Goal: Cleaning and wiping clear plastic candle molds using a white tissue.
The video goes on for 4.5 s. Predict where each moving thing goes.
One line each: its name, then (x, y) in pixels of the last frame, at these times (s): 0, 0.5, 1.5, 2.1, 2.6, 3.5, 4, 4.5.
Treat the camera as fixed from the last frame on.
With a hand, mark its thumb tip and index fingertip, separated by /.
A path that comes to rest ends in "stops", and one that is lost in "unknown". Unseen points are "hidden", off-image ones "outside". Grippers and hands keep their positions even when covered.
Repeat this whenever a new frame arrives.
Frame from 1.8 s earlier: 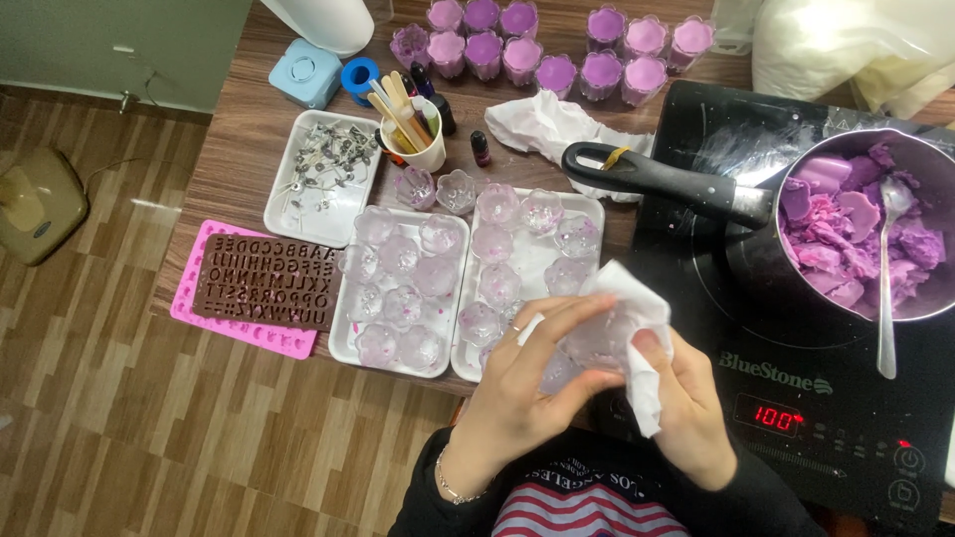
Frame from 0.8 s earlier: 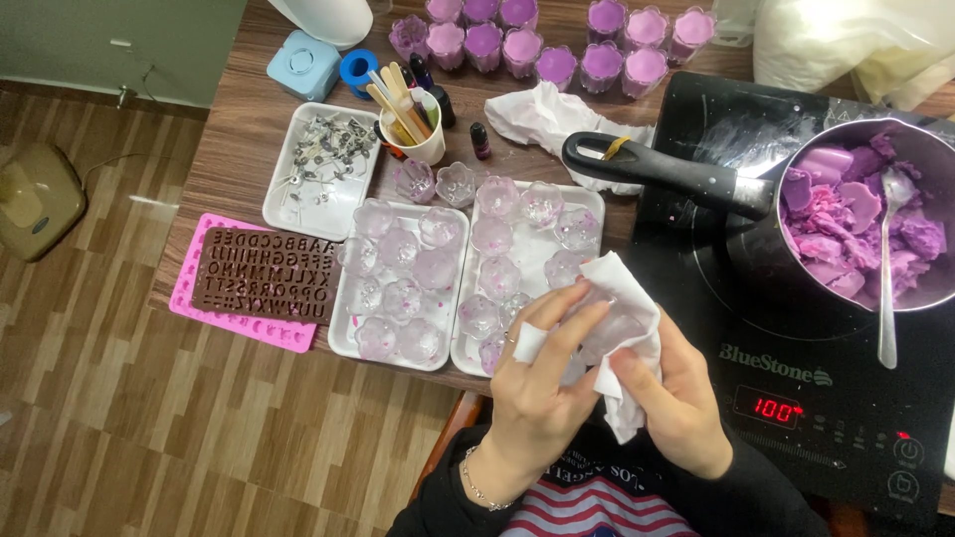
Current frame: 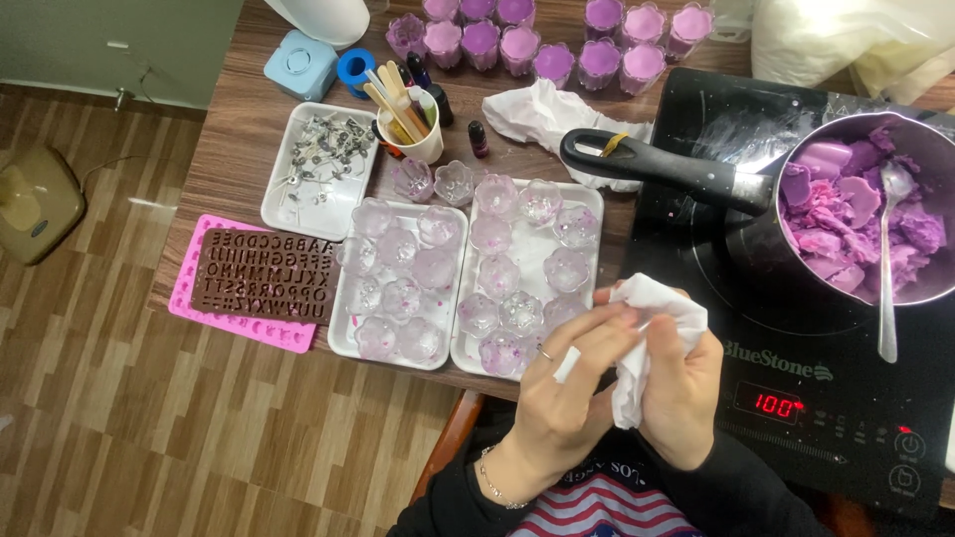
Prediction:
white tissue: (652, 328) (655, 359) (661, 356) (647, 325) (638, 319) (631, 311) (624, 293) (624, 289)
clear plastic flower-shaped mold: (627, 331) (620, 344) (626, 345) (520, 266) (534, 243) stops
left hand: (633, 367)/(627, 326) (609, 348)/(608, 317) (622, 362)/(600, 310) (532, 281)/(491, 228) (546, 258)/(519, 211) (550, 259)/(528, 251) (514, 212)/(485, 158) (517, 201)/(463, 131)
right hand: (664, 315)/(629, 290) (712, 330)/(627, 289) (646, 293)/(576, 291) (665, 280)/(618, 260) (656, 274)/(609, 254) (649, 267)/(609, 246) (645, 250)/(603, 233) (650, 248)/(609, 230)

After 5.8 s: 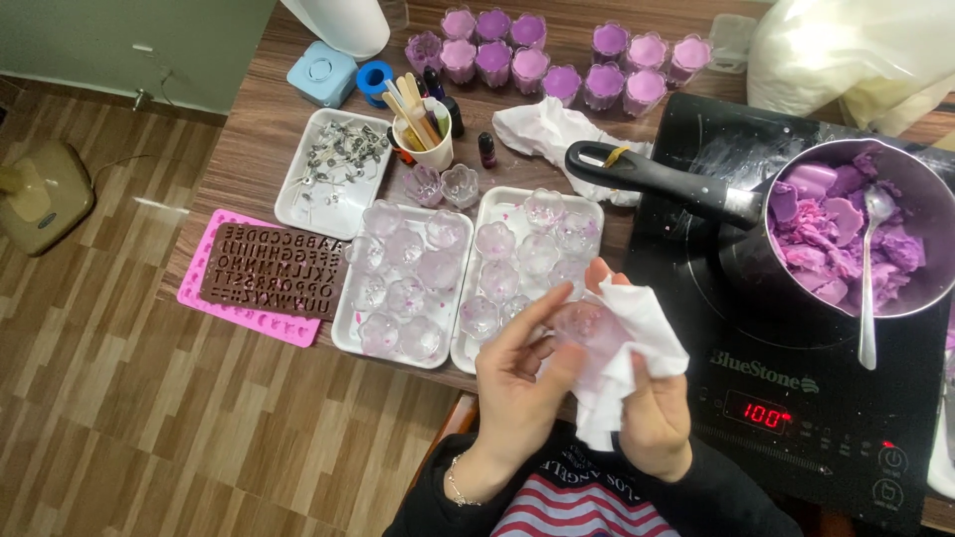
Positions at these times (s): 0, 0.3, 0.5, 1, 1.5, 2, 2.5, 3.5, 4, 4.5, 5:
white tissue: (631, 346) (652, 341) (624, 357) (652, 348) (662, 348) (668, 345) (668, 339) (652, 333) (652, 344) (671, 352) (661, 372)
clear plastic flower-shaped mold: (585, 331) (608, 329) (585, 339) (599, 336) (610, 332) (620, 339) (628, 339) (626, 336) (606, 325) (621, 349) (630, 343)
left hand: (581, 349)/(563, 286) (593, 358)/(595, 297) (545, 338)/(562, 300) (579, 361)/(582, 304) (600, 366)/(577, 298) (614, 382)/(592, 318) (613, 376)/(603, 335) (604, 375)/(602, 349) (617, 371)/(578, 297) (623, 394)/(596, 321) (593, 341)/(599, 306)
right hand: (632, 352)/(624, 288) (659, 355)/(638, 278) (605, 379)/(616, 299) (644, 350)/(641, 290) (666, 346)/(651, 269) (650, 381)/(646, 278) (664, 373)/(627, 289) (675, 372)/(589, 310) (646, 346)/(626, 280) (687, 320)/(638, 305) (704, 309)/(611, 290)

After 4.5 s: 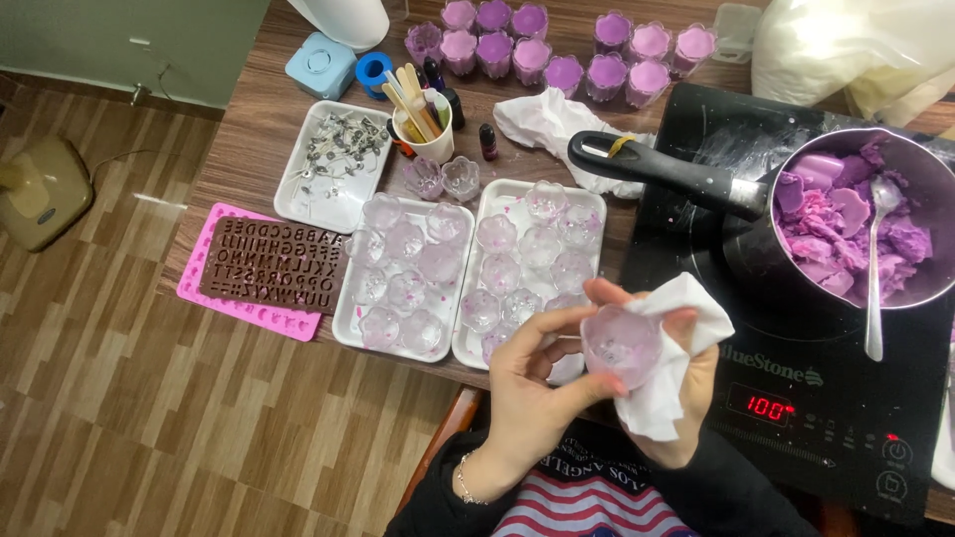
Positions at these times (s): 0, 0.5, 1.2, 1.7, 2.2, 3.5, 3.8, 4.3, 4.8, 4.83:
white tissue: (671, 346) (661, 366) (640, 356) (634, 328) (597, 278) (605, 277) (605, 279) (615, 278) (598, 314) (600, 319)
clear plastic flower-shaped mold: (621, 343) (629, 337) (607, 326) (486, 235) (492, 177) hidden hidden (497, 203) stops
clear plastic flower-shaped mold: (545, 200) (545, 200) (545, 200) (545, 200) (545, 200) (545, 200) (551, 196) (527, 239) (558, 298) (561, 301)
left hand: (623, 388)/(596, 315) (592, 336)/(598, 299) (624, 368)/(586, 289) (514, 259)/(467, 203) (517, 201)/(487, 154) (533, 192)/(556, 157) (540, 211)/(556, 167) (540, 277)/(529, 203) (558, 334)/(551, 267) (560, 337)/(553, 269)
right hand: (688, 313)/(639, 298) (705, 302)/(611, 283) (676, 317)/(604, 267) (673, 292)/(614, 267) (619, 246)/(574, 240) (634, 243)/(591, 235) (633, 245)/(588, 236) (658, 244)/(603, 225) (570, 359)/(582, 256) (572, 358)/(586, 259)

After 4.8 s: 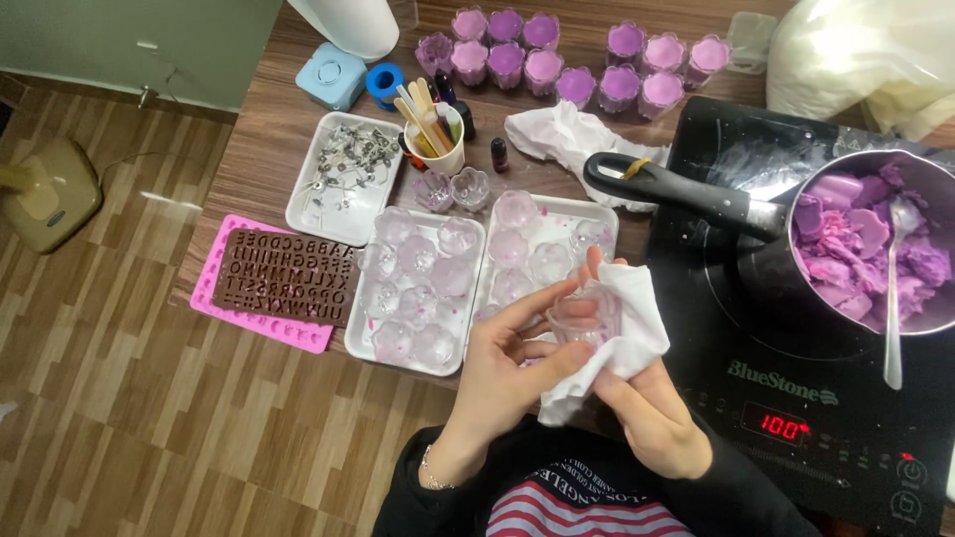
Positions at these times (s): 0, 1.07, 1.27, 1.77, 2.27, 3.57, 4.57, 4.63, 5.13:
white tissue: (624, 334) (658, 330) (654, 339) (664, 338) (661, 337) (656, 343) (641, 360) (634, 359) (663, 332)
clear plastic flower-shaped mold: (583, 315) (610, 351) (612, 354) (624, 371) (615, 342) (627, 343) (615, 344) (600, 334) (535, 217)
left hand: (584, 351)/(575, 281) (613, 386)/(596, 310) (617, 393)/(594, 307) (623, 414)/(595, 325) (631, 389)/(581, 307) (641, 381)/(600, 304) (615, 366)/(603, 313) (600, 351)/(584, 300) (552, 243)/(527, 187)
right hand: (597, 374)/(608, 271) (681, 339)/(630, 308) (661, 355)/(625, 306) (687, 336)/(625, 304) (662, 346)/(629, 295) (683, 327)/(620, 274) (642, 307)/(579, 290) (636, 321)/(596, 299) (670, 278)/(614, 259)

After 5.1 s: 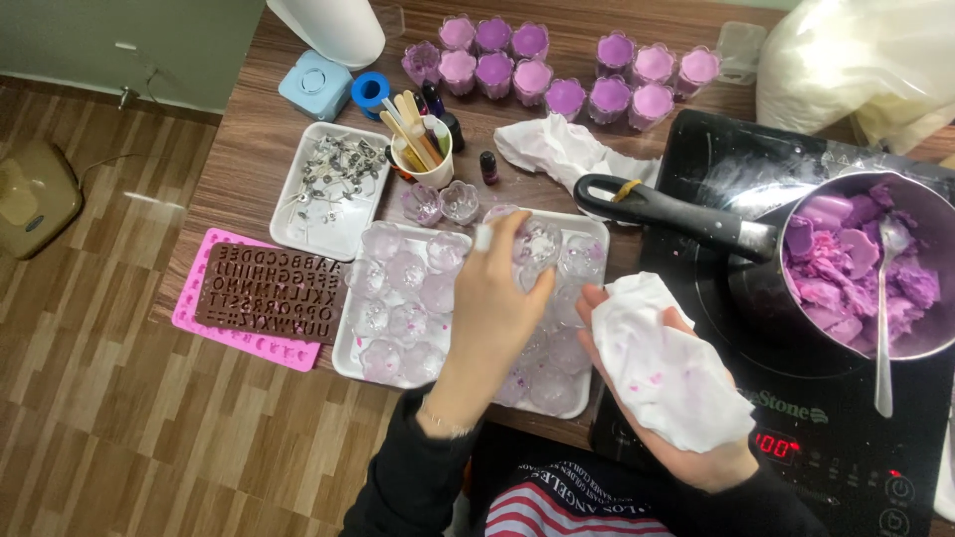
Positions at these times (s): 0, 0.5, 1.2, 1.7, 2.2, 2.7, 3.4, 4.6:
white tissue: (666, 362) (678, 345) (677, 335) (683, 350) (649, 344) (691, 391) (686, 421) (658, 453)
clear plastic flower-shaped mold: (534, 248) (551, 206) (553, 222) hidden hidden hidden (547, 266) (547, 266)
clear plastic flower-shaped mold: (582, 257) (582, 257) (582, 257) (582, 257) (591, 251) (593, 248) (603, 394) (628, 392)
left hand: (551, 271)/(525, 213) (557, 235)/(544, 180) (549, 244)/(544, 208) (598, 273)/(587, 224) (597, 275)/(592, 233) (611, 275)/(599, 237) (606, 451)/(614, 366) (640, 451)/(611, 369)
right hand: (673, 308)/(615, 285) (689, 305)/(650, 279) (693, 289)/(644, 272) (699, 311)/(654, 278) (698, 333)/(691, 325) (684, 455)/(717, 433) (708, 511)/(687, 466) (692, 426)/(648, 338)

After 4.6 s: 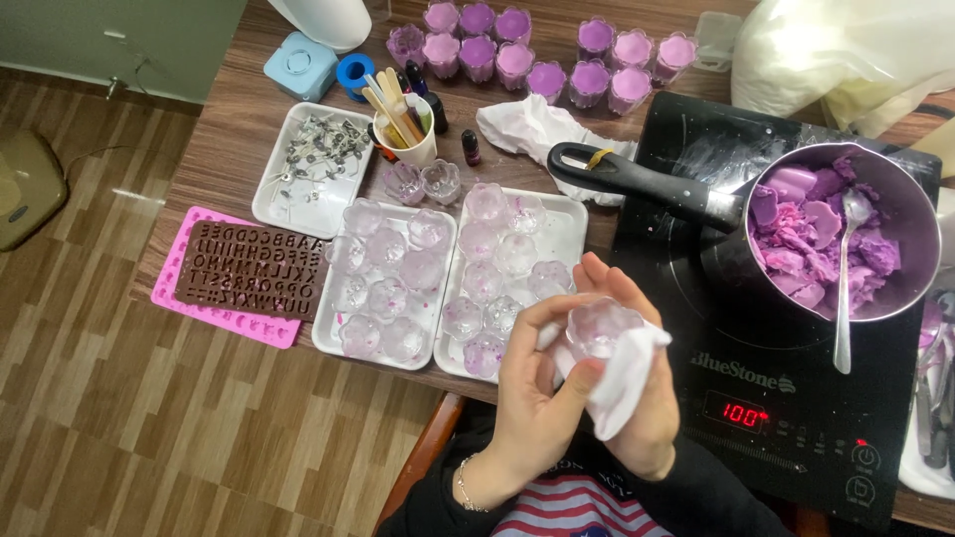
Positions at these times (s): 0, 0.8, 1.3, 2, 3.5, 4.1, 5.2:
white tissue: (624, 373) (638, 374) (629, 369) (650, 364) (645, 367) (641, 362) (655, 355)
clear plastic flower-shaped mold: (600, 328) (615, 344) (602, 345) (626, 367) (619, 373) (606, 368) (630, 369)
left hand: (605, 364)/(581, 295) (633, 393)/(610, 312) (623, 391)/(604, 306) (619, 402)/(622, 325) (618, 404)/(610, 330) (616, 402)/(591, 308) (626, 396)/(612, 325)
right hand: (653, 341)/(617, 273) (683, 351)/(638, 275) (675, 335)/(629, 269) (641, 315)/(585, 286) (626, 316)/(571, 315) (629, 319)/(580, 307) (649, 299)/(591, 289)

